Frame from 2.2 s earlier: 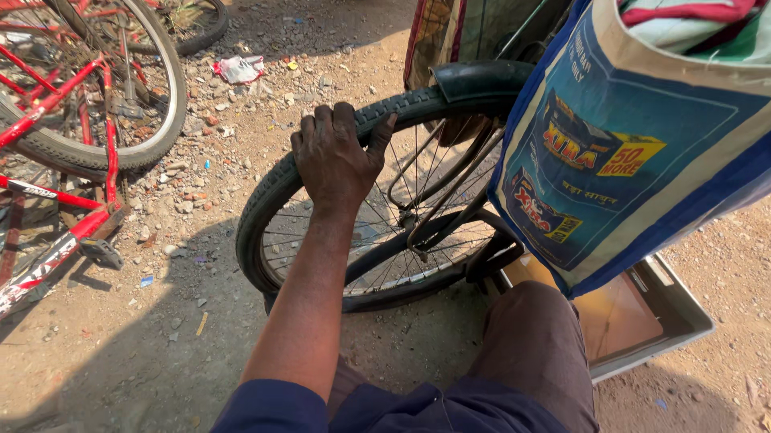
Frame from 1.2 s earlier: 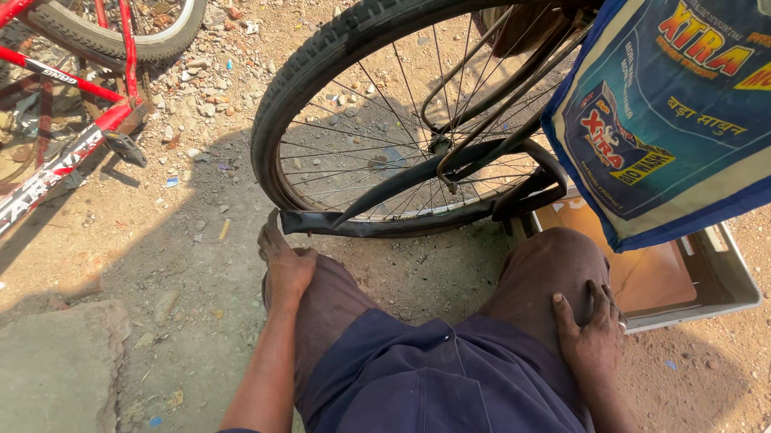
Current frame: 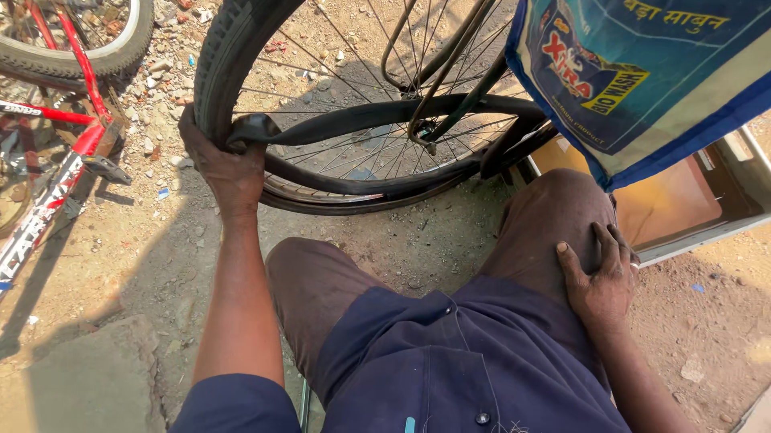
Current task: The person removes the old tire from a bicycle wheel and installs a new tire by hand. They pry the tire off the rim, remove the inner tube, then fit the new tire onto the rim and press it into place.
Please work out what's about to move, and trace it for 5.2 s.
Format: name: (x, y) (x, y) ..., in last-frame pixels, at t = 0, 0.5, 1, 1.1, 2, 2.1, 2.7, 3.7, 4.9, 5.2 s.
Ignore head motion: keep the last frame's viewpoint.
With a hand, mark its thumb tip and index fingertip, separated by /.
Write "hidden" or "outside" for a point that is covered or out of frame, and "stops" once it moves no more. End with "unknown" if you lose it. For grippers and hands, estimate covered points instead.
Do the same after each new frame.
bicycle wheel with black tire: (379, 90) (376, 99) (380, 87) (380, 84) (379, 67) (371, 74) (359, 83) (356, 87) (352, 71) (352, 71)
black rubber inner tube: (373, 114) (360, 114) (357, 120) (359, 118) (353, 106) (348, 107) (347, 110) (339, 81) (330, 103) (342, 110)
left hand: (264, 129)/(188, 103) (261, 121)/(181, 109) (259, 141)/(177, 120) (259, 141)/(177, 116) (251, 115)/(183, 89) (247, 126)/(183, 105) (229, 128)/(177, 115) (223, 74)/(171, 35) (214, 111)/(145, 84) (215, 102)/(149, 76)
right hand: (560, 248)/(598, 225) (554, 271)/(590, 247) (435, 208)/(449, 174) (419, 171)/(430, 145) (503, 2)/(457, 48) outside/(462, 47) (449, 10)/(415, 45) (448, 17)/(446, 44) (445, 1)/(411, 34) (441, 4)/(409, 34)

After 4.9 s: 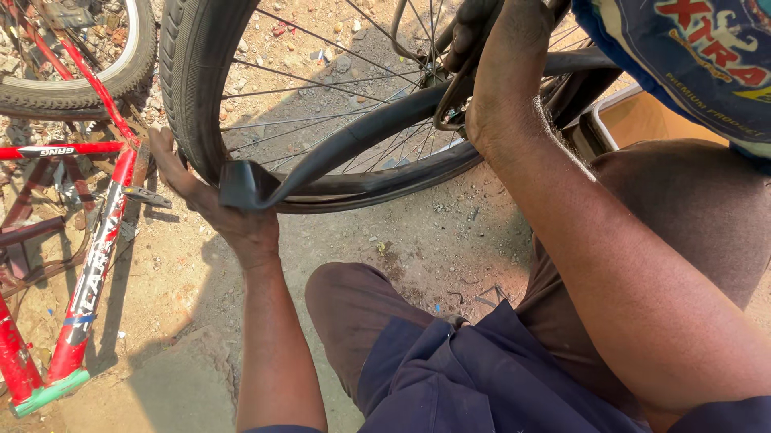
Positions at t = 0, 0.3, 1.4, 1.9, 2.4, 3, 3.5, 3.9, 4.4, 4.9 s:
bicycle wheel with black tire: (392, 72) (393, 71) (398, 61) (407, 46) (408, 60) (408, 70) (416, 73) (416, 65) (416, 69) (425, 54)
black rubber inner tube: (373, 125) (386, 128) (374, 78) (375, 71) (374, 73) (378, 73) (375, 77) (375, 77) (379, 74) (371, 40)
left hand: (245, 158)/(168, 145) (244, 144)/(170, 136) (267, 176)/(188, 151) (253, 161)/(227, 179) (270, 190)/(217, 168) (270, 182)/(236, 180) (298, 198)/(259, 204) (302, 199)/(264, 201) stops
right hand: outside/(470, 24) outside/(467, 23) (287, 139)/(301, 133) (261, 135)/(256, 122) (279, 150)/(265, 134) (301, 162)/(269, 140) (274, 189)/(272, 169) (294, 202)/(261, 184) (311, 96)/(301, 107) (294, 125)/(265, 84)

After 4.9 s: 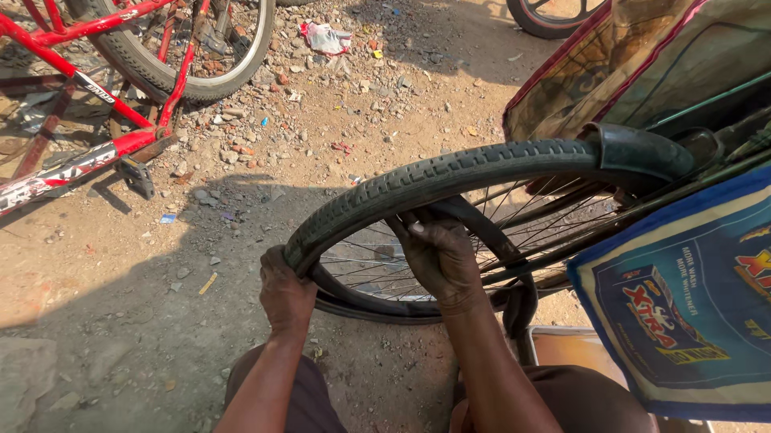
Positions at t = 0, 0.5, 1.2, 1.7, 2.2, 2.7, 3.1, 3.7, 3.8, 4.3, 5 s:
bicycle wheel with black tire: (464, 235) (441, 234) (424, 237) (450, 236) (441, 238) (444, 240) (444, 240) (453, 231) (452, 235) (451, 246) (450, 246)
black rubber inner tube: (464, 212) (462, 227) stops
left hand: (309, 265)/(283, 249) (289, 271)/(280, 239) (287, 273)/(269, 238) (335, 240)/(300, 208) (329, 240)/(298, 212) (307, 255)/(297, 211) (319, 247)/(302, 206) (310, 245)/(294, 212) (312, 246)/(291, 212) (309, 242)/(285, 212) (337, 237)/(317, 200)
right hand: (415, 227)/(417, 197) (353, 248)/(350, 231) (297, 272)/(291, 238) (328, 233)/(329, 216) (308, 232)/(313, 208) (326, 231)/(311, 213) (335, 215)/(327, 217) (311, 238)/(324, 233) (311, 237)/(325, 231) (311, 235)/(315, 232) (350, 240)/(369, 221)

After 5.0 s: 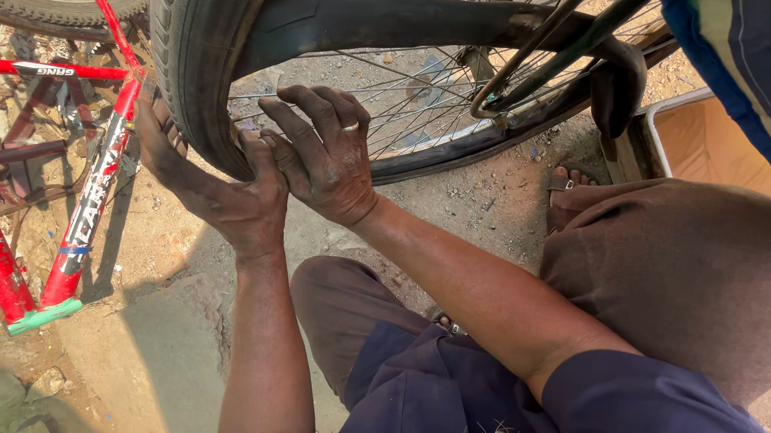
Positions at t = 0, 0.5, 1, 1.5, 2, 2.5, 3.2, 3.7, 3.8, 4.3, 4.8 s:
bicycle wheel with black tire: (422, 60) (408, 73) (406, 58) (412, 51) (410, 56) (417, 54) (414, 62) (413, 64) (413, 67) (410, 69) (473, 12)
left hand: (246, 137)/(150, 116) (217, 142)/(145, 102) (208, 113)/(139, 47) (206, 105)/(169, 50) (77, 22)/(159, 23) (165, 70)/(131, 36) (215, 89)/(174, 110) (206, 81)/(179, 83) (213, 87)/(177, 81) (228, 101)/(198, 97) (175, 14)/(203, 29)
right hand: (265, 132)/(272, 93) (247, 108)/(277, 104) (242, 94)/(265, 73) (253, 91)/(268, 78) (255, 98)/(270, 85) (272, 106)/(274, 80) (279, 120)/(281, 73) (256, 117)/(282, 83) (257, 113)/(283, 81) (260, 114)/(276, 65) (269, 96)/(294, 81)

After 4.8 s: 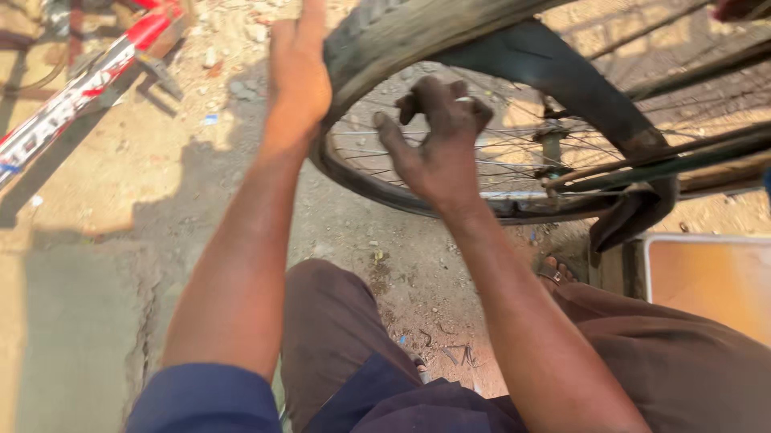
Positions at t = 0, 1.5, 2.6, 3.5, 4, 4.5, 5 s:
bicycle wheel with black tire: (530, 108) (568, 119) (568, 119) (577, 117) (572, 114) (564, 112) (564, 121)
left hand: (307, 3)/(314, 24) (356, 364)/(357, 353) (328, 250)/(327, 231) (321, 57)/(342, 93) (327, 49)/(346, 85) (330, 53)/(347, 74) (320, 85)/(333, 85)
right hand: (379, 119)/(407, 115) (450, 121)/(458, 104) (346, 262)/(340, 233) (405, 122)/(397, 117) (406, 113)/(392, 107) (399, 103)/(385, 115) (402, 133)/(387, 125)

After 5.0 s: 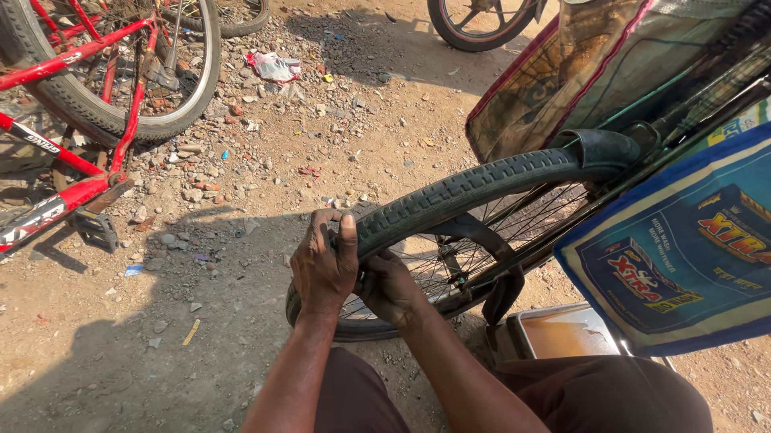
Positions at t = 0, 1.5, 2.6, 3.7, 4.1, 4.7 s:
right hand: (365, 253)/(355, 248) (366, 246)/(366, 253) (366, 241)/(351, 237) (359, 239)/(344, 243) stops

